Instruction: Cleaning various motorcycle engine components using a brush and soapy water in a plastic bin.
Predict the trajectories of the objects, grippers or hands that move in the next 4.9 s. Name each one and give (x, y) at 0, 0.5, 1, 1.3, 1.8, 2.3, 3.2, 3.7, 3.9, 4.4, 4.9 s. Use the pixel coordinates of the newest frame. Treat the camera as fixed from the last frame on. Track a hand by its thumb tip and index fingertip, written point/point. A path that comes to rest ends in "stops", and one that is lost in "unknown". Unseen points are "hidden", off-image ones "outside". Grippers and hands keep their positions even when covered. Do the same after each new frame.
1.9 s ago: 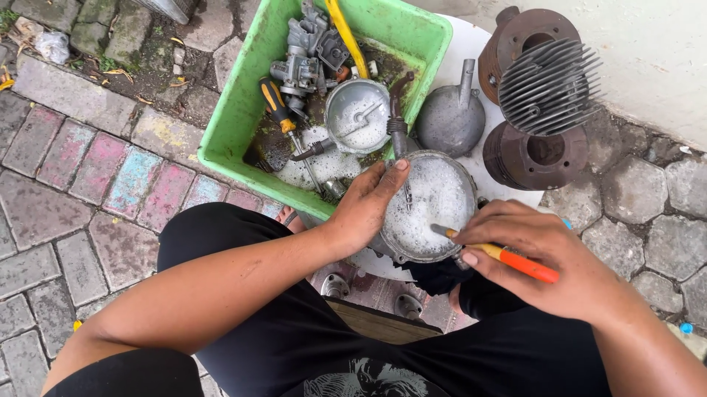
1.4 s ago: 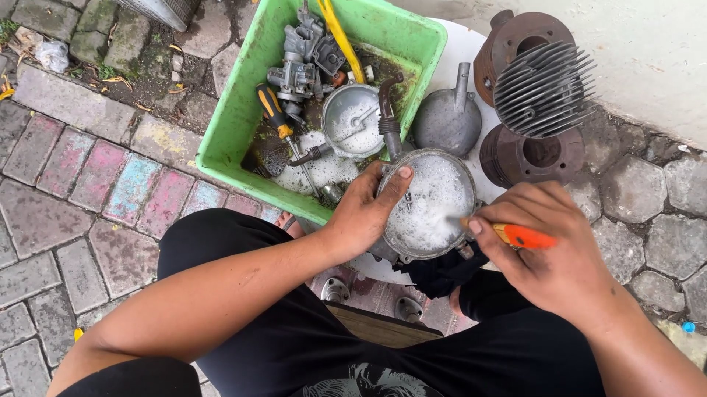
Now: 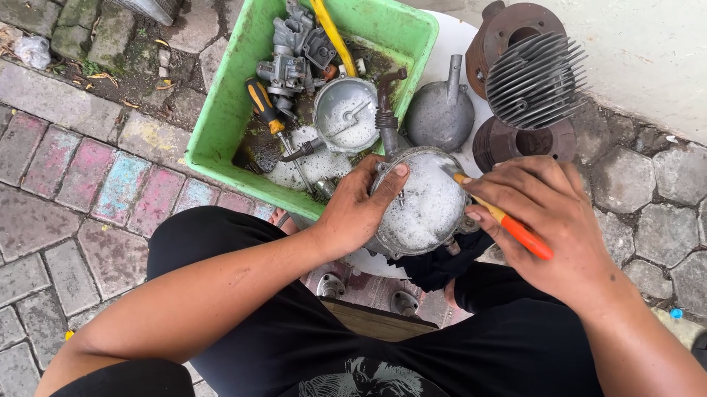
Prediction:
round metal bowl-shaped engine cover with bent pipe: (421, 201) (422, 214) (436, 225) (444, 295) (419, 242) (407, 225) (399, 227) (404, 226) (403, 219) (398, 217) (400, 213)
orange-handled paintbrush: (498, 215) (494, 215) (516, 225) (514, 331) (464, 311) (442, 265) (424, 254) (417, 279) (421, 281) (424, 268) (452, 244)
left hand: (401, 167)/(399, 178) (404, 173)/(405, 177) (412, 197)/(405, 169) (411, 281)/(380, 220) (372, 213)/(389, 190) (354, 192)/(357, 189) (362, 194)/(381, 178) (359, 197)/(383, 179) (351, 197)/(373, 187) (350, 194)/(369, 179) (375, 198)/(371, 181)
right hand: (469, 212)/(467, 191) (468, 208)/(468, 201) (489, 224)/(489, 216) (480, 331)/(478, 324) (448, 309)/(439, 300) (423, 265)/(413, 253) (412, 258)/(402, 244) (395, 273)/(396, 288) (383, 279)/(380, 278) (395, 269)/(385, 254) (425, 236)/(432, 230)

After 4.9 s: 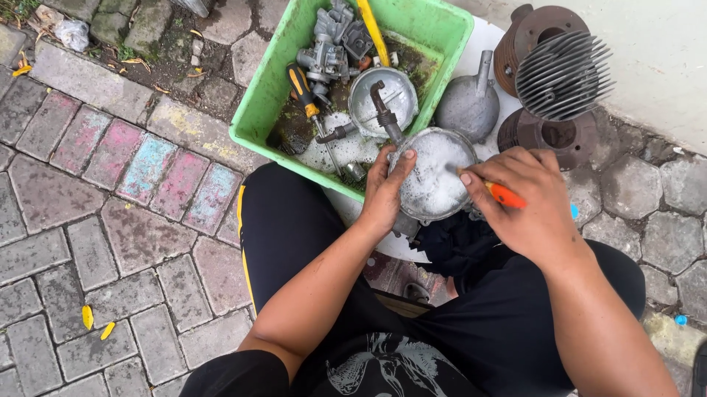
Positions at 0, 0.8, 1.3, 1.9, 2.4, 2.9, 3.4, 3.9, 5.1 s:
orange-handled paintbrush: (489, 187) (482, 202) (492, 184) (490, 187) (486, 192) (482, 193) (490, 192) (487, 193) (483, 194)
left hand: (414, 155)/(408, 145) (405, 155)/(397, 154) (413, 159)/(405, 159) stops
right hand: (466, 179)/(470, 177) (453, 196)/(452, 199) (466, 178)/(461, 172) (466, 184)/(469, 181) (467, 184)/(466, 186) (459, 191)/(458, 186) (469, 188)/(464, 187) (468, 187)/(463, 189) (460, 188)/(454, 177)

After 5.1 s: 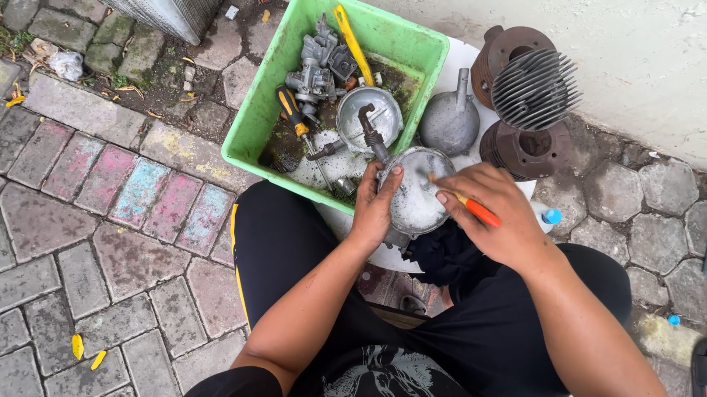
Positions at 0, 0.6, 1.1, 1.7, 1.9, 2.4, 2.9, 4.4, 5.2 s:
orange-handled paintbrush: (462, 200) (454, 207) (464, 211) (465, 196) (469, 195) (454, 213) (470, 209) (473, 192) (453, 217)
left hand: (399, 170)/(394, 171) (403, 170)/(394, 170) (403, 171)/(395, 171) (404, 171)/(396, 172) (403, 171)/(395, 173) (398, 170)/(392, 173) (405, 172)/(397, 174) (407, 174)/(403, 176) (383, 167)/(387, 161)
right hand: (440, 195)/(434, 185) (431, 203)/(425, 197) (444, 200)/(452, 215) (446, 188)/(445, 195) (448, 187)/(447, 187) (428, 208)/(423, 213) (447, 199)/(455, 214) (453, 185)/(452, 178) (425, 217)/(418, 218)

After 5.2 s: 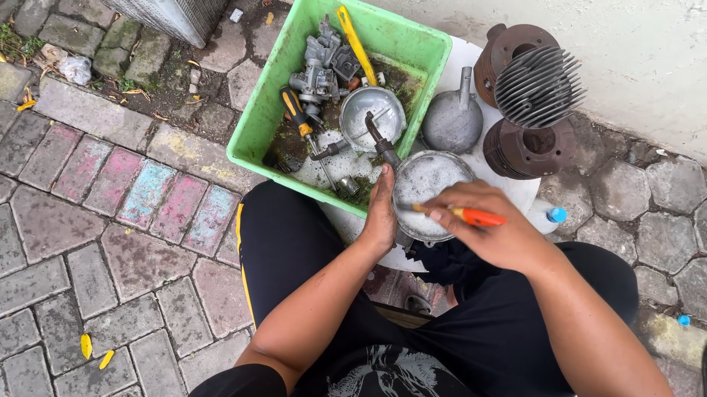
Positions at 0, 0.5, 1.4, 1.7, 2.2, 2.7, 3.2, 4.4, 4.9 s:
orange-handled paintbrush: (455, 213) (480, 203) (466, 196) (464, 197) (477, 199) (466, 206) (468, 199) (478, 194) (481, 190)
left hand: (386, 165)/(390, 159) (390, 167)/(397, 158) (399, 166)/(405, 155) (395, 164)/(403, 154) (391, 170)/(404, 170) (400, 166)/(413, 178) (400, 168)/(415, 180) (392, 168)/(403, 177) (390, 165)/(398, 181)
right hand: (427, 213)/(420, 215) (458, 194)/(464, 208) (446, 191)/(440, 190) (442, 192)/(437, 187) (450, 196)/(448, 195) (447, 196)/(448, 205) (447, 190)/(440, 186) (458, 188)/(457, 180) (459, 186)/(464, 184)

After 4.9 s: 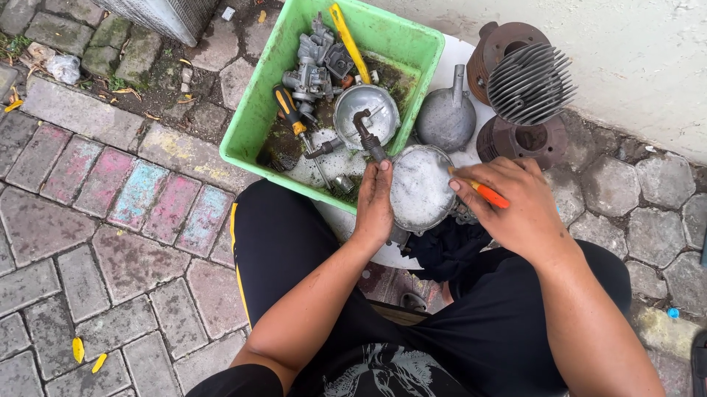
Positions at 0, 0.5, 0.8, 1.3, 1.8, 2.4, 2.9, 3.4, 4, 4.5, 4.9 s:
orange-handled paintbrush: (475, 186) (480, 191) (472, 186) (463, 197) (460, 190) (453, 207) (459, 202) (452, 205) (454, 199) (454, 205) (457, 206)
left hand: (385, 162)/(393, 179) (385, 163)/(391, 179) (384, 163)/(392, 180) (385, 163)/(393, 156) (391, 163)/(399, 154) (388, 164)/(393, 159) (388, 169)/(393, 164) (385, 167)/(398, 171) (384, 164)/(385, 164) (389, 163)/(398, 163) (392, 165)/(401, 169)
right hand: (453, 182)/(458, 181) (461, 179)/(472, 190) (455, 180)/(457, 176) (439, 194)/(433, 185) (444, 187)/(441, 175) (428, 210)/(421, 208) (434, 203)/(423, 194) (428, 206)/(419, 196) (431, 197)/(426, 182) (435, 201)/(426, 204) (433, 204)/(428, 208)

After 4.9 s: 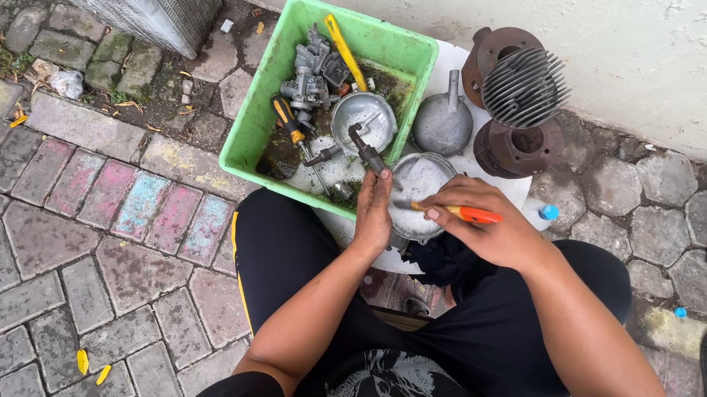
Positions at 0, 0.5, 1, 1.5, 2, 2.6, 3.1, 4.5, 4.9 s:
orange-handled paintbrush: (450, 211) (463, 192) (469, 193) (464, 198) (467, 197) (454, 219) (455, 211) (462, 203) (471, 196)
right hand: (426, 210)/(421, 214) (445, 185)/(444, 180) (447, 183)/(449, 184) (442, 190)/(444, 198) (445, 186)/(452, 192) (429, 211)/(437, 224) (434, 202)/(443, 213) (440, 191)/(443, 193) (453, 187)/(452, 191)

